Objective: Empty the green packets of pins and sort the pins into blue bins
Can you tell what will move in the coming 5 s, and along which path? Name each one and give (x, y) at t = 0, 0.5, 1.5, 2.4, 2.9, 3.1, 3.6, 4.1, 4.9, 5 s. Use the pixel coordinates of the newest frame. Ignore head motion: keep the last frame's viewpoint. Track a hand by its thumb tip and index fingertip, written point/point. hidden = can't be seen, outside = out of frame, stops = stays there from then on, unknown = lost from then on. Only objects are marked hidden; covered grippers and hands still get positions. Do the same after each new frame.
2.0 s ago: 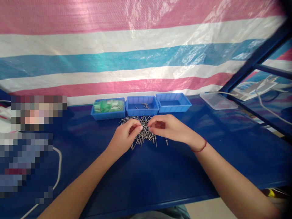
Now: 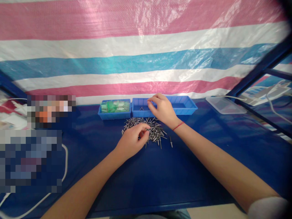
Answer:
silver metal pin: hidden hidden (142, 126) (144, 128) (145, 127) (147, 108) hidden hidden hidden hidden
left hand: (147, 133)/(150, 130) (165, 137)/(162, 138) (144, 128)/(145, 126) (144, 130)/(143, 129) (144, 130)/(142, 129) (144, 131)/(145, 128) (161, 155)/(160, 153) (146, 138)/(146, 138) (146, 135)/(146, 137) (145, 133)/(145, 135)
right hand: (149, 102)/(147, 103) (165, 114)/(161, 115) (143, 127)/(143, 126) (147, 130)/(143, 130) (147, 130)/(145, 136) (150, 111)/(148, 114) (153, 118)/(150, 117) (160, 128)/(155, 130) (154, 132)/(152, 135) (154, 133)/(149, 133)

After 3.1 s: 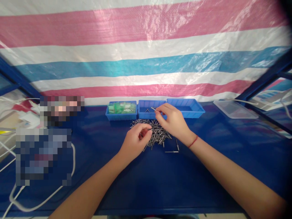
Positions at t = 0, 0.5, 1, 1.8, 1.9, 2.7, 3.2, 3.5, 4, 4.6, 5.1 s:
silver metal pin: hidden hidden hidden hidden hidden (157, 132) (156, 130) (156, 131) (157, 107) hidden hidden
left hand: (151, 132)/(152, 130) (168, 157)/(167, 156) (153, 140)/(153, 139) (153, 137)/(152, 139) (152, 134)/(151, 136) (156, 135)/(155, 133) (152, 131)/(154, 129) (154, 133)/(156, 134) (144, 126)/(146, 121) (147, 137)/(147, 137) (147, 130)/(146, 132)
right hand: (157, 113)/(155, 115) (160, 120)/(157, 119) (167, 130)/(162, 132) (161, 134)/(158, 137) (161, 135)/(156, 135) (157, 134)/(154, 136) (159, 134)/(158, 131) (160, 135)/(157, 131) (161, 109)/(157, 108) (167, 121)/(165, 113) (154, 134)/(151, 131)

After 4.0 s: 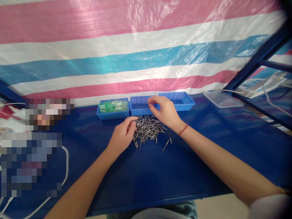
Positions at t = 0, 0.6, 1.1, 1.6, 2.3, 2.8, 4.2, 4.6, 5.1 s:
silver metal pin: hidden hidden (141, 126) (144, 126) (146, 128) (145, 104) hidden hidden hidden
left hand: (136, 123)/(138, 118) (140, 134)/(140, 134) (139, 127)/(139, 129) (144, 129)/(143, 129) (142, 129)/(145, 130) (138, 127)/(141, 122) (141, 129)/(142, 127) (144, 130)/(146, 126) (142, 128)/(142, 127)
right hand: (152, 105)/(147, 104) (159, 116)/(156, 108) (146, 130)/(143, 127) (145, 130)/(141, 129) (149, 131)/(147, 130) (149, 104)/(150, 103) (145, 129)/(144, 128) (148, 127)/(144, 125) (148, 127)/(143, 125)

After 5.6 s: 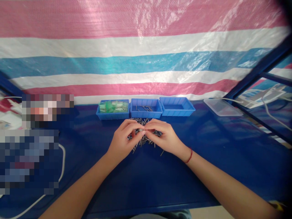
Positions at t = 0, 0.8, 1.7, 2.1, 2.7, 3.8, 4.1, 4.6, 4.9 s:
silver metal pin: hidden hidden hidden (141, 129) (142, 128) (149, 113) hidden hidden hidden
left hand: (143, 133)/(144, 130) (137, 134)/(139, 134) (139, 134)/(137, 135) (139, 130)/(141, 130) (141, 130)/(141, 129) (137, 126)/(137, 117) (137, 127)/(140, 122) (143, 142)/(141, 139) (141, 140)/(142, 139)
right hand: (146, 133)/(141, 132) (157, 115)/(155, 113) (145, 131)/(141, 133) (143, 133)/(141, 132) (142, 133)/(140, 134) (153, 120)/(151, 119) (158, 113)/(156, 105) (154, 122)/(152, 113) (147, 130)/(143, 122)

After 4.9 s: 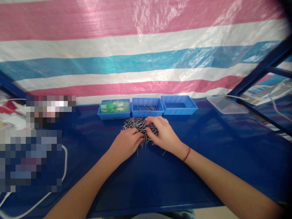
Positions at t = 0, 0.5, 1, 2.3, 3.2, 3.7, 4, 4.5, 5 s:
silver metal pin: hidden (140, 126) (144, 128) (154, 108) hidden hidden hidden hidden hidden
left hand: (143, 139)/(144, 139) (138, 124)/(137, 127) (146, 131)/(147, 130) (140, 131)/(143, 130) (143, 137)/(143, 138) (140, 129)/(141, 131) (141, 130)/(143, 131) (140, 131)/(141, 131) (142, 131)/(142, 129)
right hand: (149, 130)/(145, 122) (148, 129)/(144, 128) (145, 130)/(142, 127) (158, 109)/(157, 107) (150, 124)/(147, 126) (144, 132)/(143, 133) (143, 130)/(144, 131) (145, 130)/(141, 129) (144, 132)/(139, 134)

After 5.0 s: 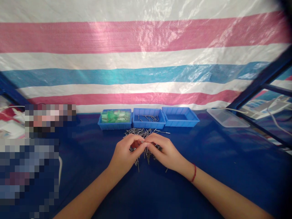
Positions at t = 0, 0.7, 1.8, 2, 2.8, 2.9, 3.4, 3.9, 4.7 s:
silver metal pin: hidden hidden (145, 141) (145, 142) (146, 143) (148, 135) hidden hidden hidden
left hand: (145, 144)/(144, 142) (141, 149)/(142, 148) (147, 144)/(147, 146) (145, 145)/(145, 146) (147, 146)/(144, 144) (146, 146)/(144, 137) (144, 155)/(140, 151) (141, 147)/(141, 150) (146, 146)/(147, 149)
right hand: (147, 145)/(141, 147) (157, 131)/(154, 126) (147, 143)/(146, 142) (148, 144)/(145, 143) (147, 145)/(144, 147) (151, 136)/(148, 138) (157, 128)/(156, 124) (152, 139)/(149, 141) (147, 144)/(145, 143)

